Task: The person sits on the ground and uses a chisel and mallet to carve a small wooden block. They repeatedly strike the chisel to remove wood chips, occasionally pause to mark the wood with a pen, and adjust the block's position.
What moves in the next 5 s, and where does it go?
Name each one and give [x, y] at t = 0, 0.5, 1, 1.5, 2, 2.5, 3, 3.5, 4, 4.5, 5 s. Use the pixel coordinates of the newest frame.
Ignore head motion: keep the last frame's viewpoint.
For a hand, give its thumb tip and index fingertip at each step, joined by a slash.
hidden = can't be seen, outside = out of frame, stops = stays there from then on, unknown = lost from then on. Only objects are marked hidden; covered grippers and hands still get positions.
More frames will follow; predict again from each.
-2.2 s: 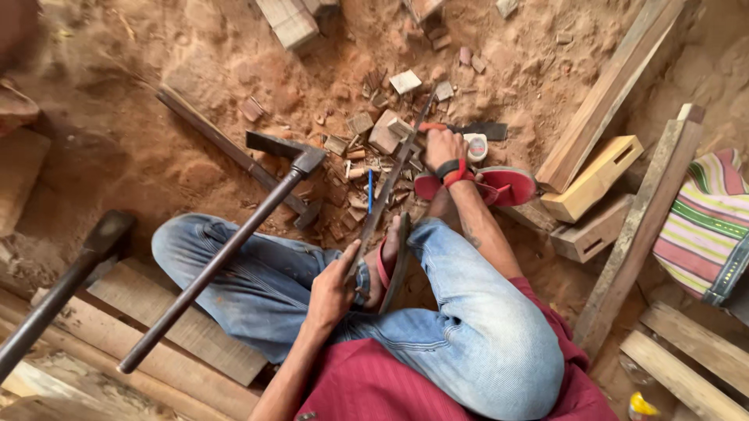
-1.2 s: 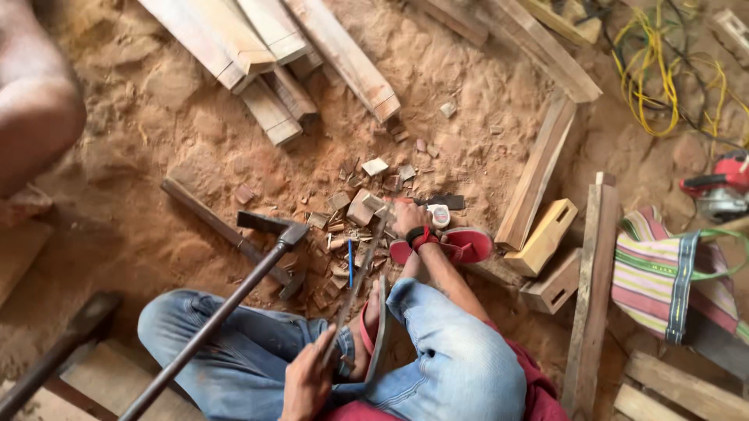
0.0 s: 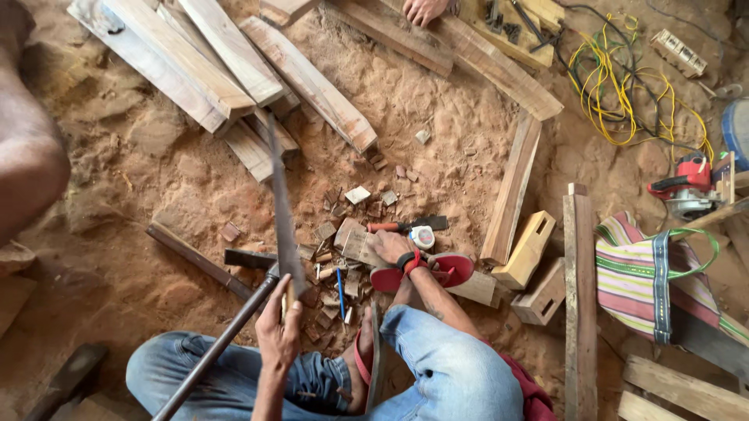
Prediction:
hand saw with wooden handle: [284, 228] [292, 215] [270, 200] [262, 209] stops
chisel with orange handle: [407, 226] [407, 226] [407, 226] [407, 226] [407, 226] [407, 226] [407, 226] [407, 226] [407, 226] [397, 218] [407, 179]
pale wooden plank with tenon ends: [424, 269] [425, 267] [422, 261] [423, 259] [418, 241] [416, 238] [412, 244] [416, 255] [415, 257] [406, 241] [406, 241]
left hand: [293, 301]/[285, 277] [266, 277]/[271, 253] [258, 242]/[253, 214] [354, 271]/[346, 227] [363, 261]/[330, 226] [356, 255]/[333, 226] [359, 244]/[339, 218] [360, 256]/[344, 222] [353, 245]/[347, 230] [274, 307]/[261, 291] [270, 321]/[264, 307]
right hand: [366, 241]/[378, 239] [364, 255]/[375, 231] [361, 270]/[367, 223] [366, 264]/[369, 223] [383, 247]/[399, 213] [382, 254]/[395, 221] [376, 257]/[393, 224] [366, 260]/[376, 224] [365, 267]/[373, 225] [397, 236]/[386, 226] [409, 179]/[414, 175]

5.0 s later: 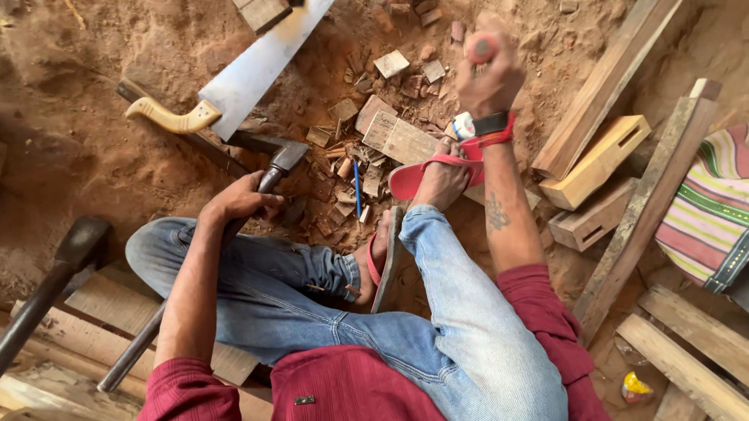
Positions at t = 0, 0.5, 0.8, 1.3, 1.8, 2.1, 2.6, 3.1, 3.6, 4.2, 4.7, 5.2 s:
adze with long dark handle: [229, 229] [234, 230] [234, 230] [243, 230] [292, 268] [295, 264] [317, 237] [195, 58] [222, 115] outside [333, 137] [266, 163]
chisel with orange handle: [477, 58] [450, 95] [449, 101] [470, 118] [494, 114] [478, 118] [516, 146] [529, 168] [521, 158] [515, 158] [547, 117] [484, 101]
pale wooden plank with tenon ends: [445, 159] [445, 159] [445, 159] [445, 159] [445, 159] [445, 159] [445, 159] [445, 159] [445, 159] [445, 159] [445, 159] [467, 175]
left hand: [281, 200]/[275, 183] [281, 201]/[272, 183] [279, 201]/[275, 184] [281, 203]/[273, 190] [326, 254]/[324, 233] [325, 253]/[319, 234] [326, 234]/[312, 205] [192, 51]/outside [272, 102]/[260, 66] [217, 162]/[165, 95] [315, 128]/[298, 117] [297, 147]/[275, 140]
right hand: [469, 39]/[478, 34] [436, 62]/[457, 58] [439, 71]/[444, 79] [410, 87]/[417, 96] [415, 87]/[425, 97] [408, 92]/[410, 98] [394, 96]/[405, 103] [374, 115]/[384, 115] [367, 114]/[380, 116] [362, 120]/[376, 117] [419, 48]/[415, 58] [406, 148]/[409, 134]

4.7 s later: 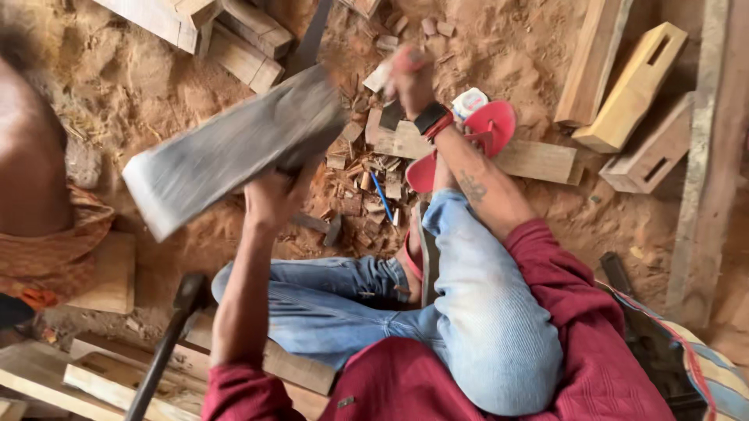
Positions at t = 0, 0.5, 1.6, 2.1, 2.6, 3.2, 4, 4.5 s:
adze with long dark handle: [263, 158] [252, 222] [249, 235] [234, 233] [235, 235] [232, 223] [201, 65] [342, 79]
chisel with orange handle: [401, 82] [460, 101] [437, 55] [411, 72] [412, 79] [409, 83] [410, 103] [417, 104]
pale wooden plank with tenon ends: [489, 154] [488, 158] [421, 139] stops
left hand: [314, 157]/[299, 153] [302, 177]/[284, 177] [289, 181]/[273, 184] [272, 185]/[253, 190] [274, 184]/[255, 190] [271, 168]/[253, 173] [295, 89]/[246, 61] [358, 120]/[337, 90]
right hand: [392, 55]/[392, 65] [423, 147]/[422, 133] [398, 61]/[414, 49] [382, 56]/[393, 53] [384, 54]/[397, 56] [375, 81]/[391, 82] [377, 108]/[387, 100] [397, 103]/[394, 86]

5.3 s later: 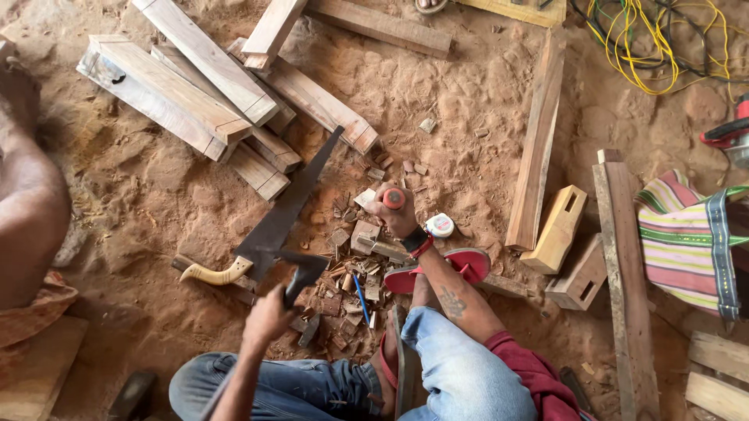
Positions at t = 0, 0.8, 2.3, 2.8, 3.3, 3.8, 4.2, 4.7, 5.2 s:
adze with long dark handle: [287, 298] [266, 375] [271, 331] [250, 362] [257, 364] [257, 364] [259, 360] [260, 362] [259, 369]
chisel with orange handle: [391, 203] [419, 208] [422, 187] stops
pale wooden plank with tenon ends: [442, 267] [442, 267] [442, 267] [427, 264] [469, 236] [604, 243] stops
left hand: [302, 306]/[290, 289] [313, 317]/[298, 313] [290, 329]/[279, 327] [303, 312]/[286, 304] [315, 296]/[292, 287] [309, 296]/[291, 291] stops
right hand: [369, 208]/[379, 209] [413, 194]/[424, 192] [465, 244]/[470, 238] [488, 286]/[490, 266] [503, 263]/[516, 252] [658, 249]/[704, 236] outside outside [405, 309]/[405, 308]

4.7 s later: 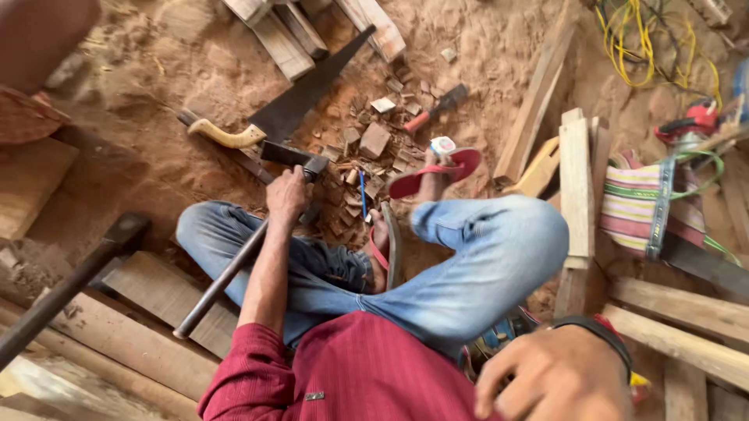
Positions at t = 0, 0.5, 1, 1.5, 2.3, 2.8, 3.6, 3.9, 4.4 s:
adze with long dark handle: [258, 236] [255, 242] [254, 241] [256, 242] [253, 252] [262, 232] stops
reddish-brown wooden plank: [252, 7] hidden hidden hidden hidden hidden outside [410, 59] [443, 181]
left hand: [315, 184]/[299, 173] [314, 187]/[297, 177] [315, 185]/[298, 176] [314, 185]/[298, 176] [311, 193]/[296, 185] [288, 60]/[271, 54] outside/[254, 9] [335, 130]/[336, 112] [347, 176]/[353, 147]
right hand: outside/[584, 405] [414, 199]/[413, 200] [407, 231]/[398, 224] [416, 237]/[410, 238] [410, 269]/[410, 279] [391, 262]/[391, 269] [398, 252]/[396, 259] [429, 169]/[436, 142] [415, 198]/[421, 168]

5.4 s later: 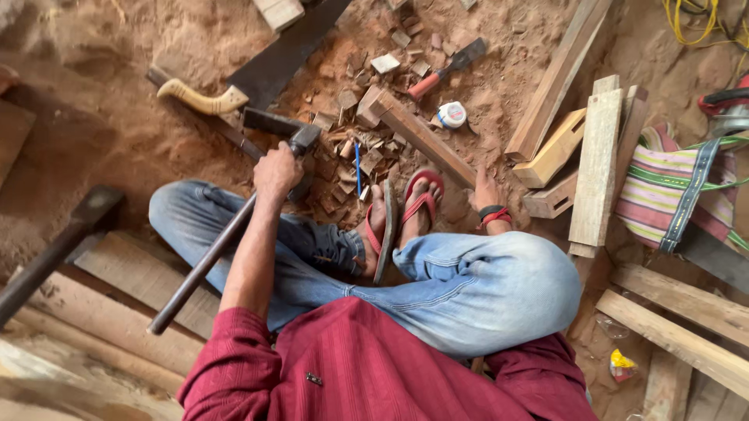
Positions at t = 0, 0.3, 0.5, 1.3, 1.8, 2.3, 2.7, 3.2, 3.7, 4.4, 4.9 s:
adze with long dark handle: [243, 215] [234, 227] [233, 225] [246, 214] [253, 79] [241, 117] [246, 125] [261, 132] [265, 55] [260, 4] [335, 64]
chisel with orange handle: [447, 69] [447, 69] [447, 69] [443, 77] [471, 19] [451, 60] [430, 69] [404, 70] [408, 75] [391, 85] [382, 93]
reddish-brown wooden plank: [435, 147] [432, 141] [434, 135] [456, 118] stops
left hand: [302, 161]/[284, 153] [308, 167]/[283, 148] [304, 169]/[289, 165] [297, 179]/[289, 182] [293, 96]/[279, 99] [298, 106]/[296, 108] [300, 108]/[294, 115] [314, 114]/[306, 120] [229, 35]/outside outside [369, 92]/[365, 70]
right hand: [460, 187]/[476, 154] [461, 198]/[471, 164] [468, 191]/[475, 159] [422, 100]/[409, 89] [470, 11]/[476, 4] [457, 49]/[460, 46] [427, 52]/[429, 59] [392, 60]/[393, 64] [383, 67]/[390, 75] [366, 85]/[373, 90] [362, 84]/[371, 83]

